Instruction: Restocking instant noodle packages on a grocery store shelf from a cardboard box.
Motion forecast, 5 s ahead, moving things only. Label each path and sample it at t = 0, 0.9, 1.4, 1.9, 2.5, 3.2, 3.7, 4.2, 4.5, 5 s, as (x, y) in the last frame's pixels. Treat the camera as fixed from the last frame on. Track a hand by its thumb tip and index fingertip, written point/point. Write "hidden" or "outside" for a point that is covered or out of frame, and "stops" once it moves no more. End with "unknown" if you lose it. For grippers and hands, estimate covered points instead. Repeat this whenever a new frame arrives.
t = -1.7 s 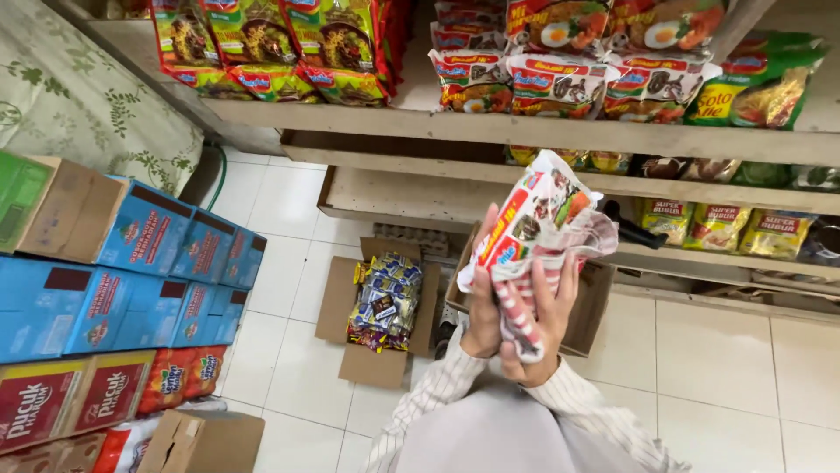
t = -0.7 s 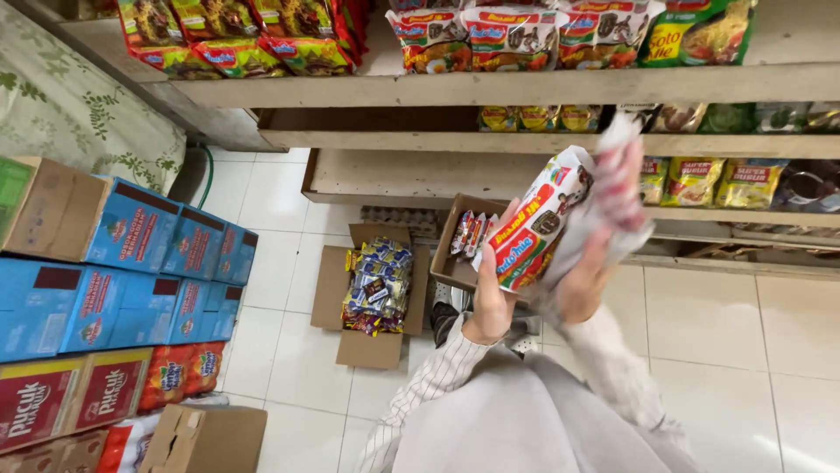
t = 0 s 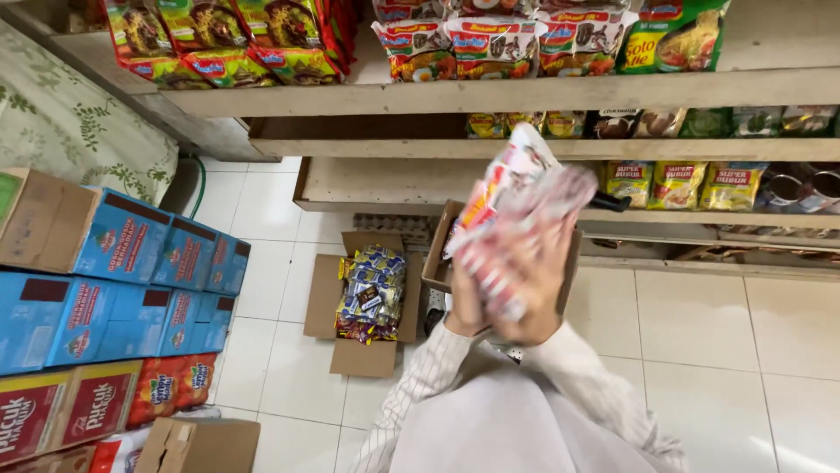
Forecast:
white and red Indomie noodle packet: (505, 191) (508, 202) (468, 142) (438, 111) (466, 166) (475, 109) (528, 131) (481, 163) (452, 179) (457, 184)
red and white checked cloth: (525, 243) (580, 228) (525, 184) (498, 145) (484, 102) (466, 151) (542, 195) (564, 221) (577, 251) (576, 247)
left hand: (456, 228)/(494, 198) (439, 185)/(470, 175) (422, 138)/(461, 130) (397, 96)/(453, 72) (471, 150)/(501, 151) (437, 104)/(493, 95) (491, 134)/(464, 98) (466, 176)/(453, 160) (440, 190)/(425, 178) (447, 194)/(432, 185)
right hand: (488, 290)/(479, 245) (554, 207)/(560, 180) (516, 170)/(529, 160) (484, 183)/(492, 141) (487, 85)/(479, 76) (440, 175)/(438, 144) (570, 156)/(588, 135) (596, 194)/(586, 186) (584, 253)/(583, 241) (606, 252)/(607, 242)

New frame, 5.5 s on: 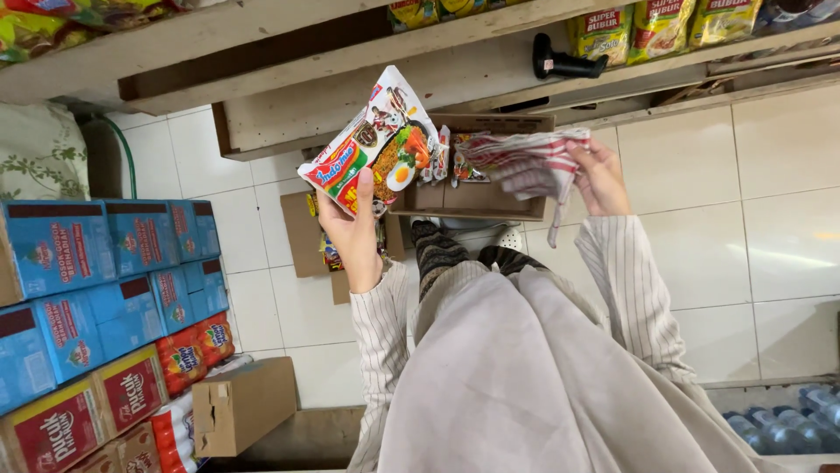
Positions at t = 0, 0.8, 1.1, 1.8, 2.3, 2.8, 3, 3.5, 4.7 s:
white and red Indomie noodle packet: (374, 151) (322, 154) (282, 68) outside outside hidden hidden hidden hidden
red and white checked cloth: (532, 168) (540, 159) (447, 91) stops
white and red Indomie noodle packet: (466, 160) (466, 160) (466, 160) (466, 160) (466, 160) (466, 160) (466, 160) (466, 160) (490, 166)
left hand: (363, 174)/(343, 159) (309, 179)/(299, 165) (239, 96)/(219, 73) outside outside outside outside outside (493, 156)/(482, 142)
right hand: (574, 146)/(568, 137) (522, 175)/(531, 167) (360, 90)/(349, 47) outside outside outside outside (400, 24)/(370, 13) (506, 171)/(505, 180)

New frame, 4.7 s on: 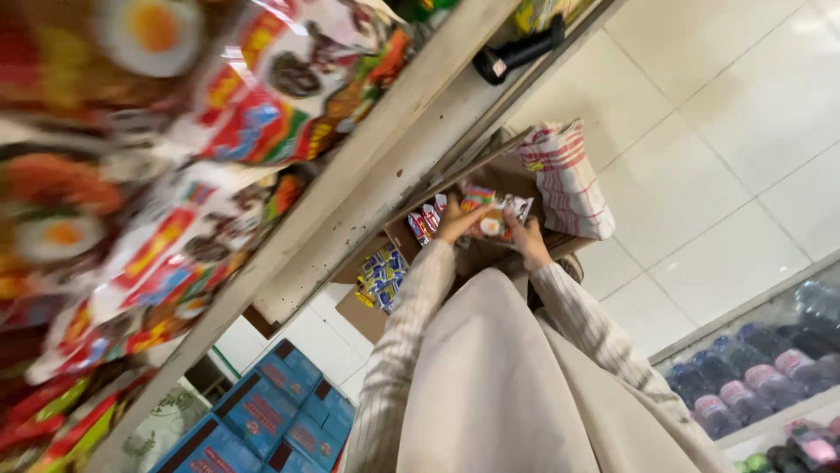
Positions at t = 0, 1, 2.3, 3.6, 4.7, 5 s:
red and white checked cloth: (567, 177) (499, 197) outside outside (582, 370) (516, 447)
white and red Indomie noodle packet: (493, 214) (348, 343) (395, 421) outside (467, 401) (408, 419)
left hand: (489, 208)/(470, 195) (314, 397)/(322, 350) (439, 472)/(404, 402) outside outside outside/(418, 416)
right hand: (511, 212)/(516, 214) (499, 175)/(489, 167) outside outside (627, 400)/(633, 314) (561, 442)/(589, 356)

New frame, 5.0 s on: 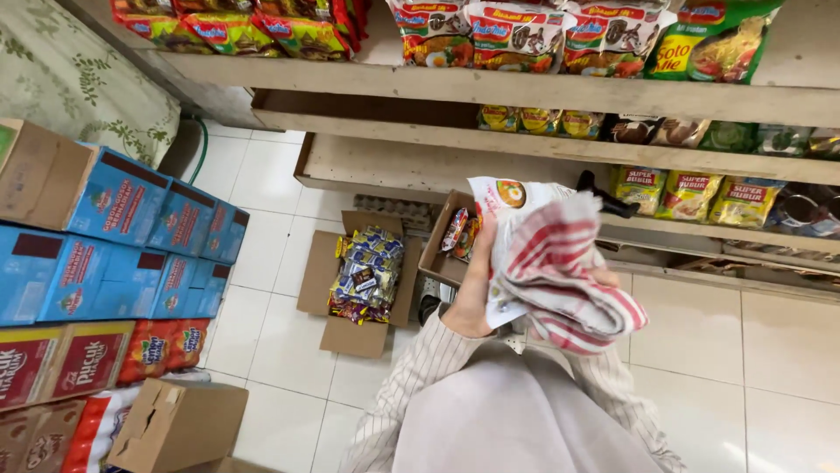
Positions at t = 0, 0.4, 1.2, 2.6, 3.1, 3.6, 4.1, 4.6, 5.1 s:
red and white checked cloth: (564, 276) (567, 270) (570, 221) (481, 94) (391, 20) outside outside outside (528, 178)
white and red Indomie noodle packet: (509, 223) (535, 232) (518, 259) (414, 90) outside outside outside outside outside
left hand: (484, 219)/(541, 212) (505, 250)/(537, 228) (506, 263)/(523, 251) (376, 86)/(366, 60) outside outside outside outside (466, 111)/(460, 112)
right hand: (600, 285)/(648, 272) (518, 282)/(575, 248) (616, 182)/(613, 175) (471, 83)/(496, 80) (374, 18)/outside outside outside outside (516, 172)/(537, 168)

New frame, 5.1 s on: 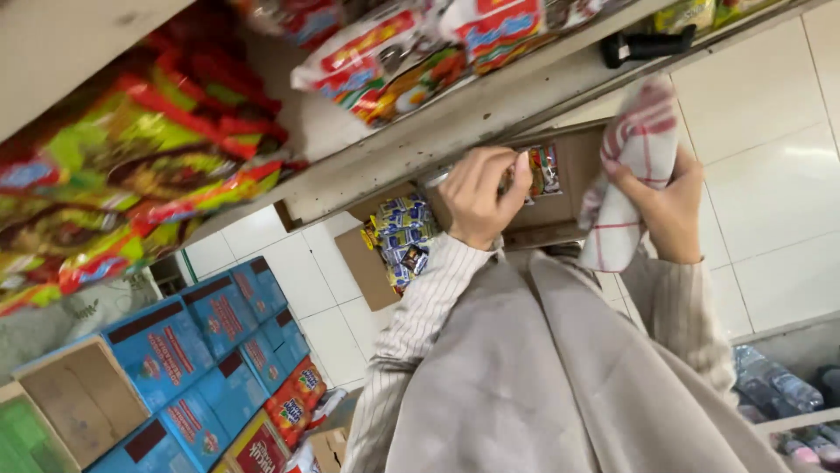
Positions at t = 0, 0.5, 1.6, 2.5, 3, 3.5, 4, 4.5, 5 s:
red and white checked cloth: (633, 171) (553, 231) (585, 204) (562, 201) (650, 86) (658, 235) (643, 176) (645, 205) (647, 275)
white and red Indomie noodle packet: (542, 171) (543, 166) (569, 167) (561, 122) (574, 214) (554, 232) (571, 248) (549, 234) (503, 288)
left hand: (522, 155)/(513, 160) (542, 168)/(539, 155) (564, 178)/(549, 166) (512, 221)/(514, 148) (512, 265)/(527, 178) (561, 242)/(587, 188) (496, 262)/(532, 194) (461, 246)/(442, 216) (434, 312)/(493, 210)
right hand: (613, 173)/(634, 145) (565, 199)/(560, 197) (583, 189)/(588, 185) (524, 259)/(536, 230) (653, 155)/(609, 109) (582, 289)/(627, 222) (675, 165)/(631, 113) (605, 228)/(622, 170) (618, 299)/(612, 268)

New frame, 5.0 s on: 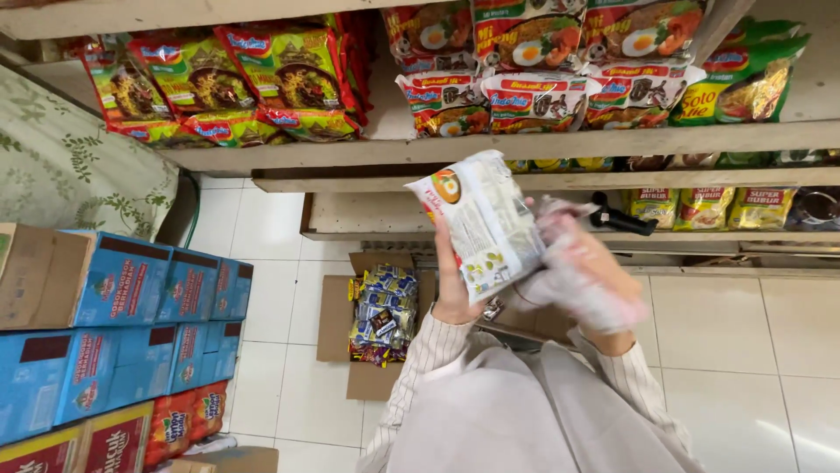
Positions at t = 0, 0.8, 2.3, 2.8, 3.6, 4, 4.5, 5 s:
red and white checked cloth: (584, 269) (592, 240) (594, 281) (616, 242) (689, 281) (650, 300) (587, 326) (578, 320)
white and red Indomie noodle packet: (483, 226) (541, 287) (534, 230) (531, 243) (556, 261) (473, 261) (476, 282) (469, 282)
left hand: (433, 216)/(495, 184) (551, 283)/(564, 279) (508, 248)/(499, 200) (526, 252)/(508, 225) (539, 270)/(528, 246) (466, 268)/(445, 250) (469, 291)/(446, 273) (459, 294)/(442, 281)
right hand: (560, 287)/(561, 257) (607, 239)/(591, 229) (567, 256)/(577, 219) (606, 233)/(616, 222) (754, 276)/(734, 256) (649, 301)/(646, 309) (611, 333)/(633, 318) (586, 333)/(626, 314)

